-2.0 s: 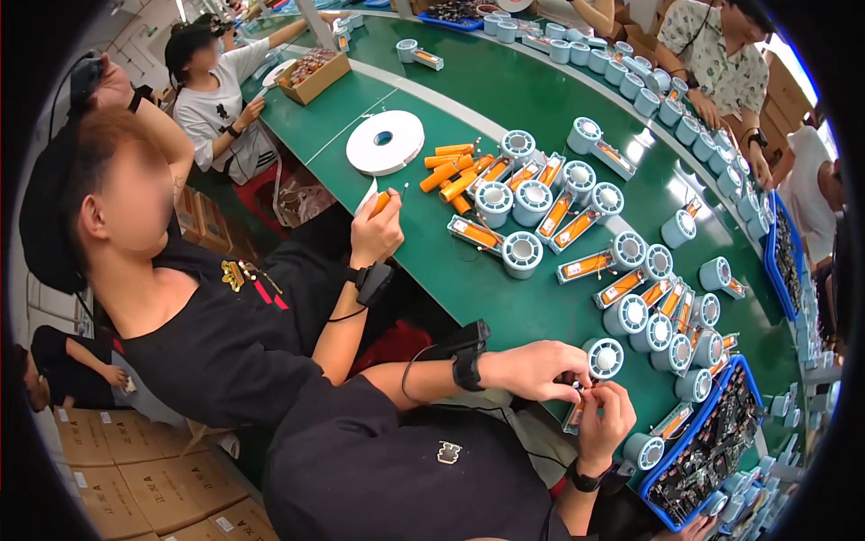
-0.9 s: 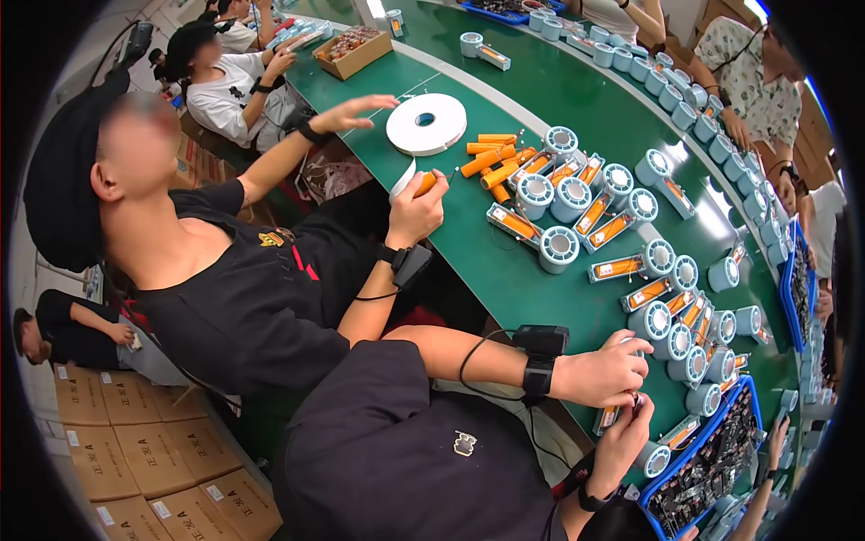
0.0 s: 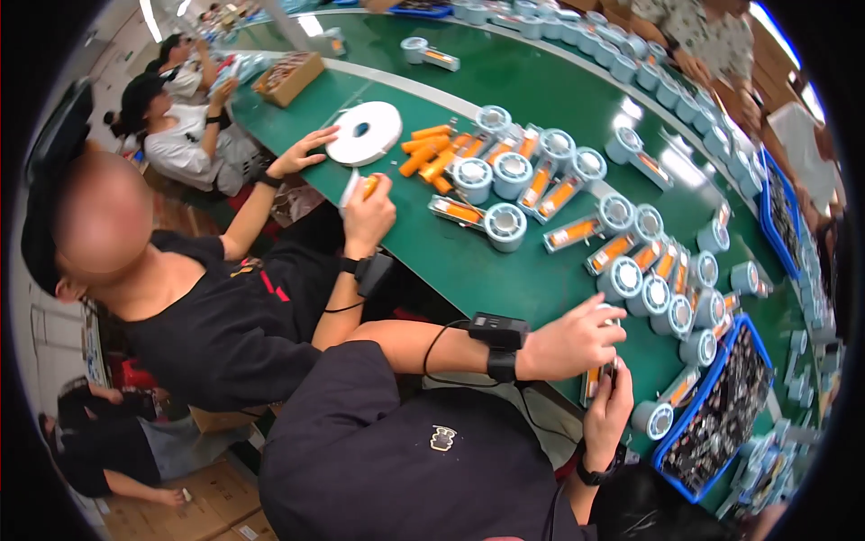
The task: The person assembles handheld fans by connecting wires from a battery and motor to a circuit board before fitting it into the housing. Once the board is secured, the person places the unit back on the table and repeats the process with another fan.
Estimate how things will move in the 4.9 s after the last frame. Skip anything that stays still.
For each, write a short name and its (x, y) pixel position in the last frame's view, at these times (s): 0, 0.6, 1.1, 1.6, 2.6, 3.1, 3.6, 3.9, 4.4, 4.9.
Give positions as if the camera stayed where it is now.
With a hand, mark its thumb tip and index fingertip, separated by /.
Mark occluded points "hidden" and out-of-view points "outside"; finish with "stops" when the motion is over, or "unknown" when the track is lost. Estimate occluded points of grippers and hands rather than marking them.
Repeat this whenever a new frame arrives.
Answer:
light blue handheld fan: (599, 365) (610, 344) (610, 337) (612, 339) (612, 339) (602, 340) (606, 350) (678, 190) (741, 238) (741, 238)
light blue handheld fan: (426, 54) (426, 54) (426, 54) (426, 54) (426, 54) (426, 54) (426, 54) (426, 54) (426, 54) (598, 62)
black circuit board: (611, 371) (612, 370) (611, 365) (613, 367) (612, 368) (597, 368) (598, 374) (690, 201) (751, 248) (751, 248)
left hand: (599, 357)/(602, 351) (578, 351)/(585, 345) (574, 349)/(581, 338) (565, 345)/(590, 336) (573, 342)/(583, 341) (580, 346)/(581, 342) (579, 347)/(583, 351) (649, 185)/(658, 194) (605, 109)/(629, 107) (610, 97)/(617, 82)
right hand: (610, 374)/(613, 355) (592, 373)/(601, 354) (591, 371)/(605, 350) (591, 369)/(606, 350) (587, 370)/(607, 353) (594, 375)/(599, 355) (610, 373)/(605, 354) (626, 385)/(610, 360) (610, 369)/(601, 358) (685, 399)/(690, 388)

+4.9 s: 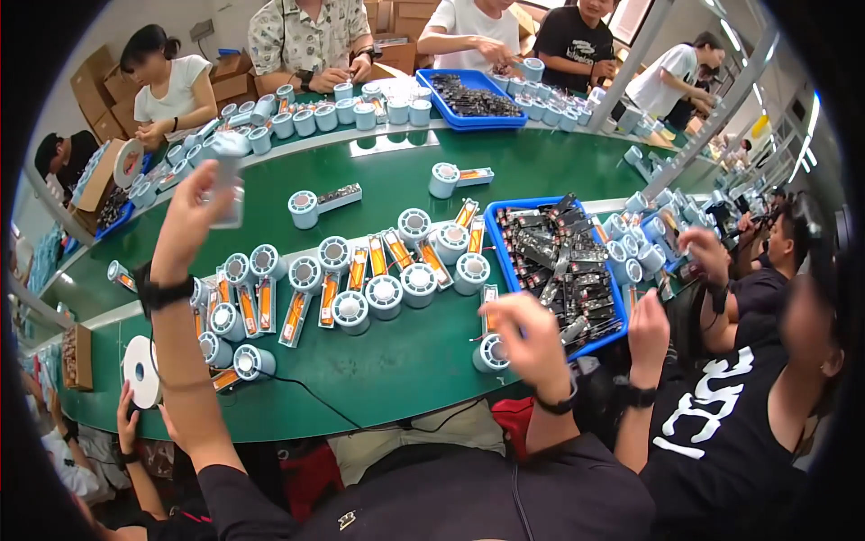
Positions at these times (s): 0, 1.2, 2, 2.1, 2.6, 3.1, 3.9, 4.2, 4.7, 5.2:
light blue handheld fan: (227, 169) (382, 354) (384, 352) (381, 353) (381, 352) (381, 350) (381, 347) (380, 346) (384, 351) (386, 351)
black circuit board: hidden (556, 259) (376, 364) (379, 371) (349, 377) (348, 381) (366, 375) (370, 380) (374, 383) (357, 362)
left hand: (233, 205)/(232, 185) (375, 404)/(375, 383) (376, 384)/(373, 365) (380, 384)/(377, 364) (362, 370)/(354, 348) (362, 372)/(356, 352) (365, 374)/(371, 357) (368, 373)/(372, 358) (376, 381)/(384, 370) (362, 365)/(367, 354)
right hand: (492, 319)/(486, 309) (549, 270)/(558, 244) (394, 374)/(381, 365) (396, 376)/(382, 367) (399, 372)/(386, 358) (388, 372)/(383, 359) (380, 365)/(374, 359) (381, 363)/(375, 358) (387, 370)/(392, 363) (395, 383)/(410, 377)

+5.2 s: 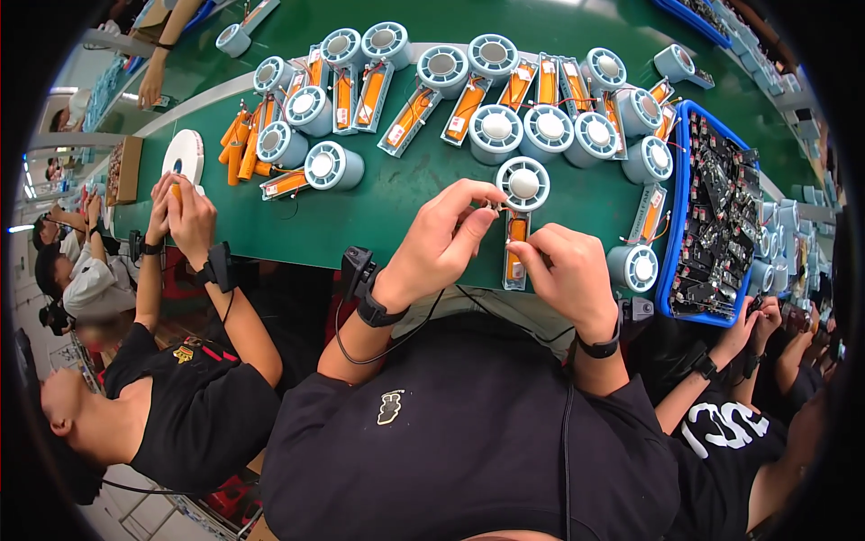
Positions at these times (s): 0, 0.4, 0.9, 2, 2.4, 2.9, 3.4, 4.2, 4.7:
black circuit board: (484, 207) (472, 219) (484, 217) (501, 230) (499, 234) (504, 220) (488, 236) (480, 173) (488, 183)
left hand: (489, 214)/(500, 201) (491, 223)/(493, 204) (488, 232)/(495, 198) (495, 242)/(505, 212) (496, 249)/(501, 219) (504, 232)/(504, 205) (473, 236)/(492, 213) (497, 239)/(509, 218) (502, 240)/(512, 225)
right hand: (515, 250)/(534, 251) (540, 219)/(543, 218) (512, 217)/(512, 201) (516, 233)/(514, 223) (513, 235)/(509, 223) (520, 234)/(519, 223) (517, 231)/(520, 223) (515, 228)/(517, 197) (519, 247)/(525, 210)

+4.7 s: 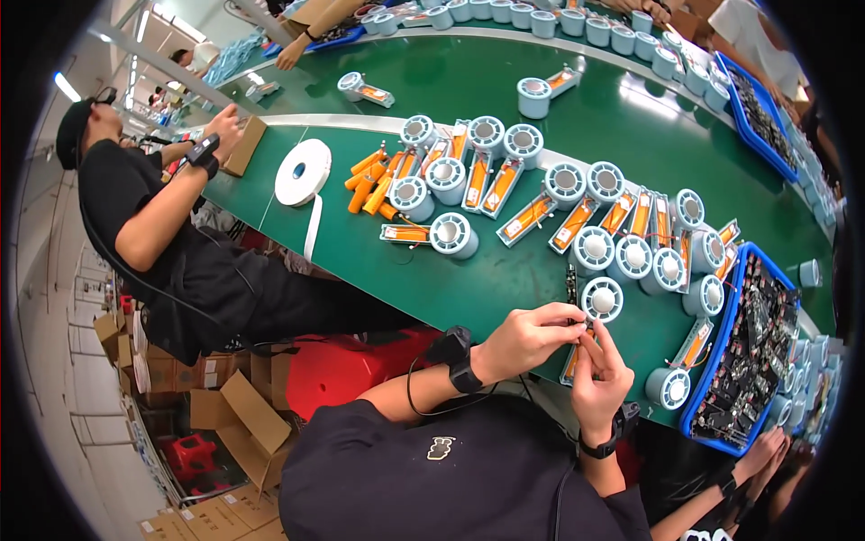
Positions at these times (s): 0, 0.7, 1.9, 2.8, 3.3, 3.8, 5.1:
light blue handheld fan: (595, 314) (602, 314) (618, 343) (615, 315) (608, 311) (623, 341) (610, 326)
black circuit board: (573, 288) (603, 354) (632, 341) (624, 346) (618, 348) (637, 345) (620, 361)
left hand: (570, 339)/(583, 328) (594, 365)/(605, 347) (620, 335)/(617, 330) (601, 342)/(601, 330) (586, 333)/(592, 328) (605, 331)/(608, 316) (581, 342)/(579, 336)
right hand: (582, 348)/(595, 319) (593, 361)/(596, 368) (627, 348)/(632, 319) (617, 348)/(627, 328) (606, 345)/(619, 325) (625, 343)/(632, 327) (644, 373)/(631, 338)

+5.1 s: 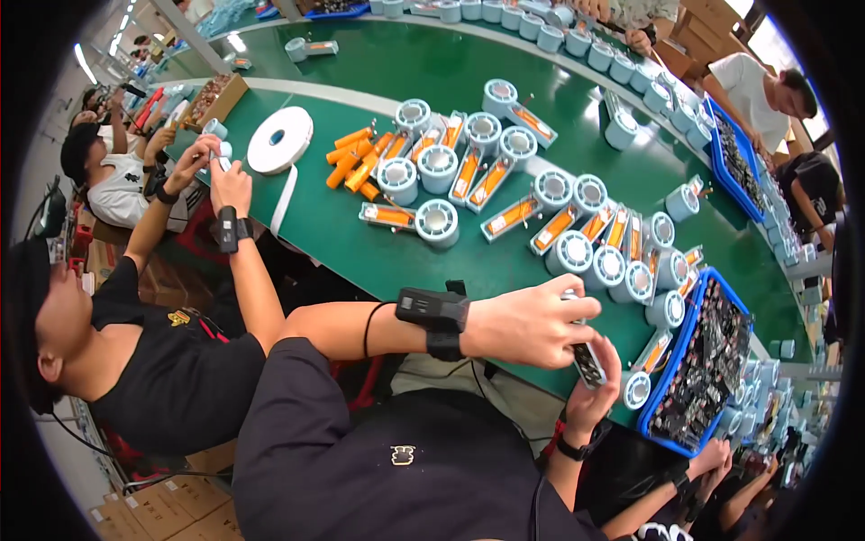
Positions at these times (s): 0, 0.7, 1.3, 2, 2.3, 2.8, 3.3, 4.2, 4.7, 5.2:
light blue handheld fan: (578, 331) (540, 85) (668, 171) stops
light blue handheld fan: (512, 108) (512, 108) (645, 143) (566, 332) (568, 334) (563, 320) stops
black circuit board: (588, 364) hidden hidden (619, 121) stops
black circuit board: hidden hidden hidden hidden hidden (711, 367) (576, 376) (526, 336) (511, 324) (510, 313)
left hand: (556, 342)/(555, 336) (536, 83)/(534, 78) (633, 130)/(612, 102) (563, 324)/(578, 283) (554, 322)/(571, 288) (522, 315)/(534, 303) (559, 393)/(592, 365) (535, 350)/(552, 329) (531, 335)/(534, 319) (528, 325)/(532, 292)
right hand: (610, 377)/(597, 344) (605, 366)/(589, 360) (586, 365)/(578, 360) (702, 383)/(704, 371) (692, 373)/(697, 355) (708, 373)/(715, 366) (574, 385)/(580, 377) (564, 347)/(569, 337) (541, 348)/(547, 339) (556, 339)/(558, 331)

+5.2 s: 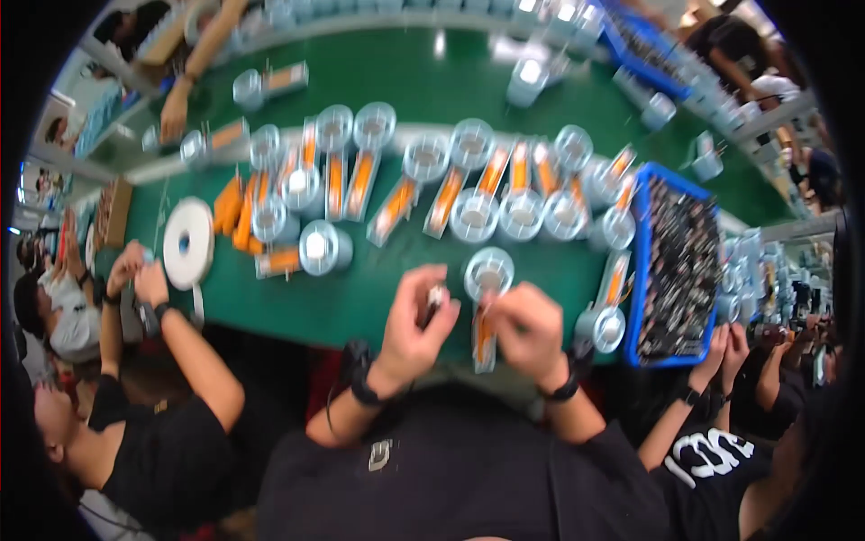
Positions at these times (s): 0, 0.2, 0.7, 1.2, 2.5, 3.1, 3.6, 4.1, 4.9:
black circuit board: (431, 304) (435, 311) (446, 320) (473, 311) (467, 312) (441, 306) (458, 303) (472, 310) (467, 314)
left hand: (456, 308)/(445, 273) (452, 313)/(449, 277) (454, 319)/(471, 297) (469, 313)/(480, 296) (484, 318)/(488, 316) (459, 302)/(456, 287) (465, 317)/(462, 289) (470, 323)/(477, 297) (475, 320)/(478, 300)
right hand: (491, 310)/(488, 303) (500, 301)/(500, 293) (476, 317)/(475, 306) (494, 311)/(482, 302) (489, 305)/(503, 305) (492, 332)/(481, 323) (494, 302)/(490, 292) (489, 306)/(481, 296) (491, 311)/(481, 297)

